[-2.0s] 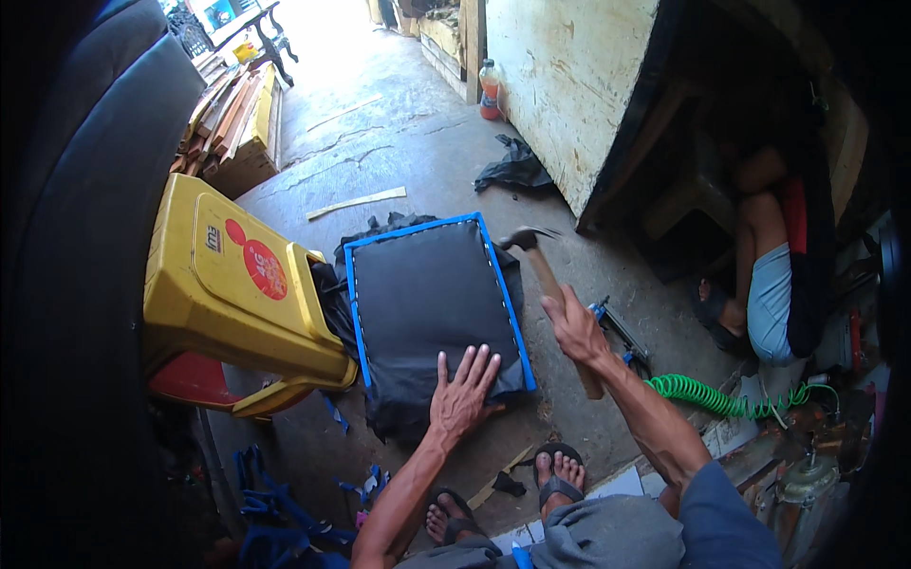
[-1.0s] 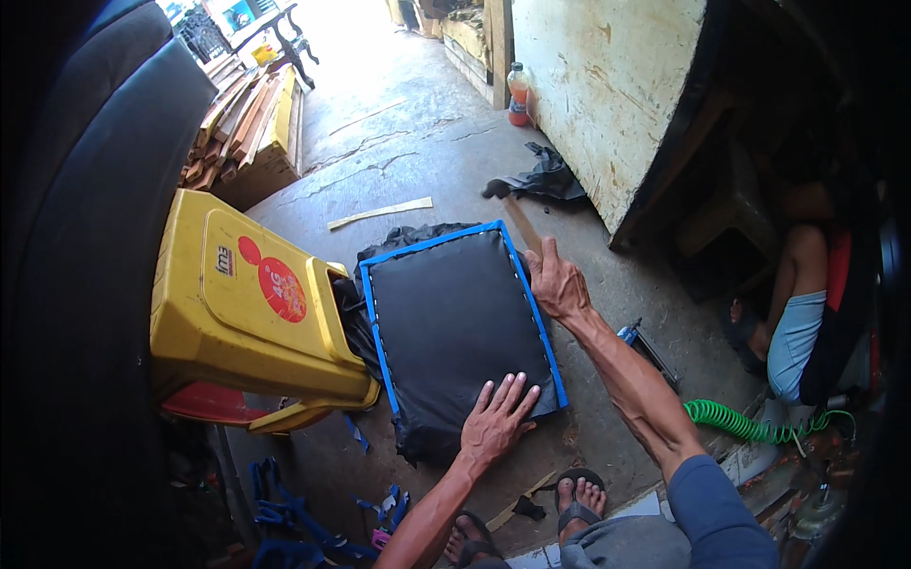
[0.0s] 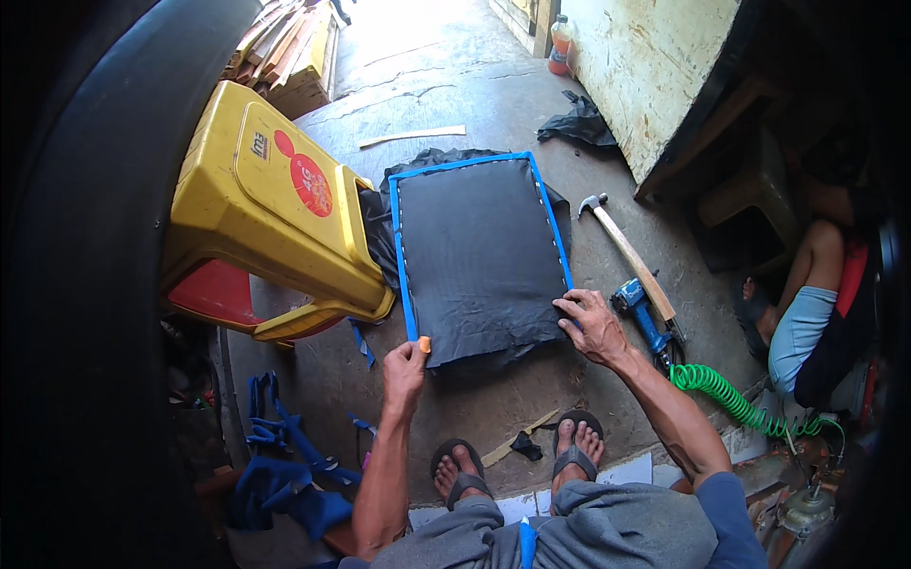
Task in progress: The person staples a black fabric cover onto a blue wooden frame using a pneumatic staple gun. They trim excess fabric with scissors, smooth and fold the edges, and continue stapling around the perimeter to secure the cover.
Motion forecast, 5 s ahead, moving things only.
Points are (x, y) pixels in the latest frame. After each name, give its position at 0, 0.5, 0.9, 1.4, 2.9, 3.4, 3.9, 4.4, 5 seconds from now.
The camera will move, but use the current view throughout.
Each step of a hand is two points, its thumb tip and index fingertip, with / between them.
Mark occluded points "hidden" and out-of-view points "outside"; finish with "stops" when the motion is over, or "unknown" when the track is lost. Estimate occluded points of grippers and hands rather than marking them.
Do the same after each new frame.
blue pneumatic staple gun: (642, 317) (642, 317) (642, 317) (642, 317) (642, 317) (642, 317) (642, 317) (649, 305) (604, 330)
left hand: (425, 341)/(424, 351) (406, 333)/(403, 318) (428, 356)/(433, 336) (414, 317)/(415, 309) (533, 344)/(536, 325) (528, 332)/(532, 324) (537, 346)/(558, 322) (526, 345)/(557, 328) (525, 345)/(555, 329)
right hand: (564, 324)/(559, 303) (551, 321)/(543, 298) (563, 328)/(548, 312) (574, 301)/(568, 294) (571, 331)/(572, 326) (575, 329)/(576, 324) (576, 344)/(572, 331) (642, 328)/(654, 297) (611, 344)/(612, 335)

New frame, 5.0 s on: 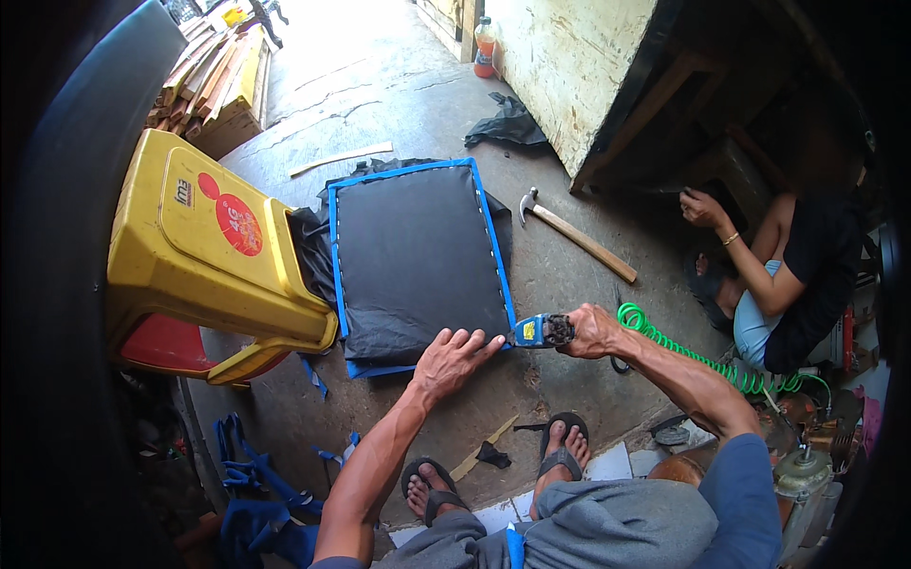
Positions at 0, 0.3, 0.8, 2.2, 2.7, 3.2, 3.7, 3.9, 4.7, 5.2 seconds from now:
blue pneumatic staple gun: (548, 331) (545, 336) (541, 321) (541, 311) (515, 323) (536, 320) (573, 343) (572, 343) (565, 336) (565, 336)
left hand: (472, 357)/(500, 337) (469, 360)/(498, 340) (470, 359)/(489, 332) (476, 334)/(488, 310) (465, 344)/(474, 318) (448, 344)/(440, 320) (431, 351)/(433, 328) (417, 346)/(423, 326) (418, 341)/(418, 327) (418, 361)/(420, 346)
right hand: (560, 343)/(560, 334) (558, 340)/(547, 330) (555, 322)/(548, 316) (538, 326)/(542, 318) (520, 340)/(523, 329) (537, 338)/(542, 326) (568, 359)/(583, 340) (564, 361)/(580, 341) (461, 326)/(461, 323) (463, 339)/(458, 328)

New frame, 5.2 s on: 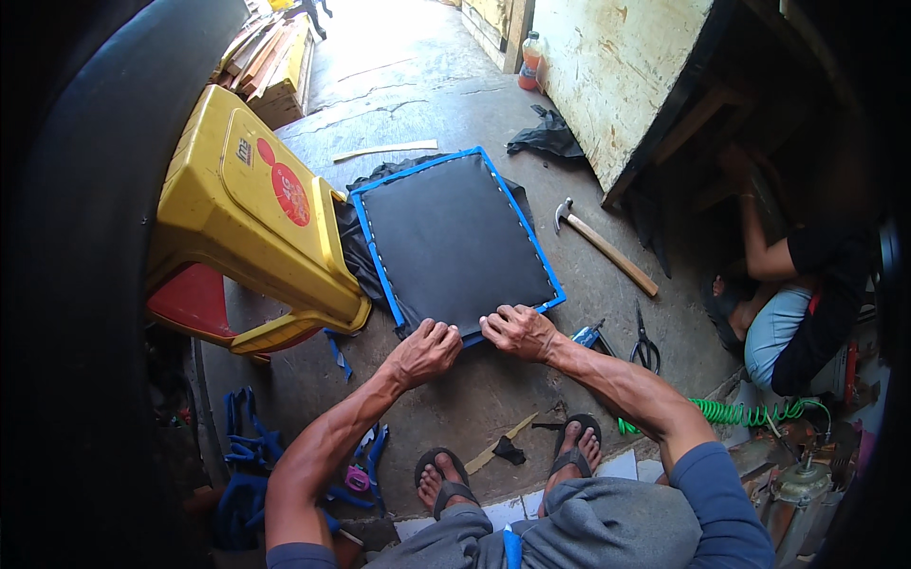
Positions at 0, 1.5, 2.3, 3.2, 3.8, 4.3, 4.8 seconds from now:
blue pneumatic staple gun: (591, 339) (545, 283) (526, 302) (503, 319) (477, 339) (587, 352) (639, 347)
left hand: (448, 349)/(453, 335) (482, 339)/(488, 318) (481, 342)/(487, 320) (461, 357)/(462, 330) (456, 358)/(464, 337) (424, 288)/(418, 273) (419, 194)/(395, 196)
right hand: (495, 332)/(490, 321) (551, 305)/(553, 293) (531, 324)/(533, 317) (513, 341)/(517, 334) (498, 357)/(504, 347) (597, 369)/(603, 345) (573, 382)/(590, 358)

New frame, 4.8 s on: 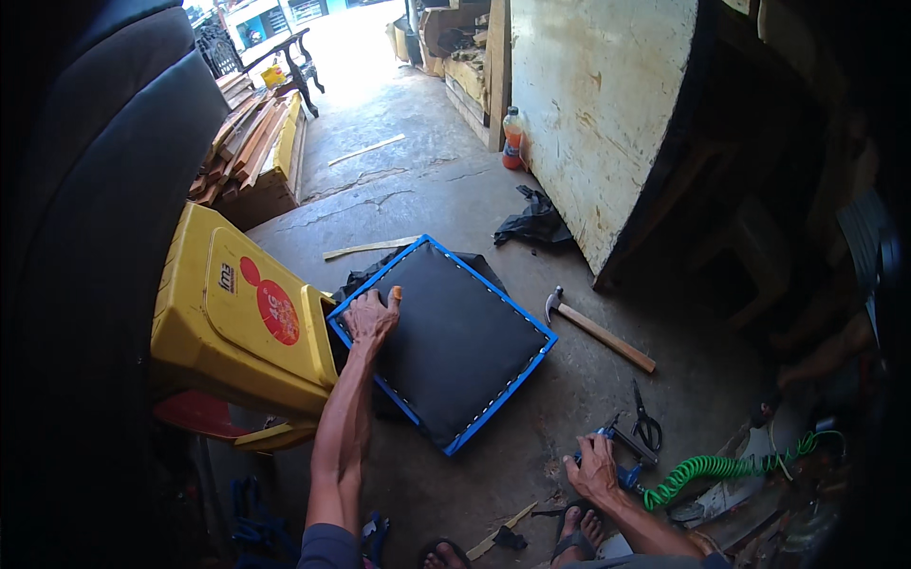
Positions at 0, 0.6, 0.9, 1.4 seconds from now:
blue frame with black fabric cover: (443, 339) (455, 389) (450, 400) (445, 399)
left hand: (398, 293)/(375, 293) (361, 398)/(354, 417) (365, 440)/(350, 436) (522, 457)/(521, 442)
right hand: (565, 466)/(581, 441) (558, 382)/(554, 389) (540, 417)/(540, 392) (541, 451)/(536, 442)

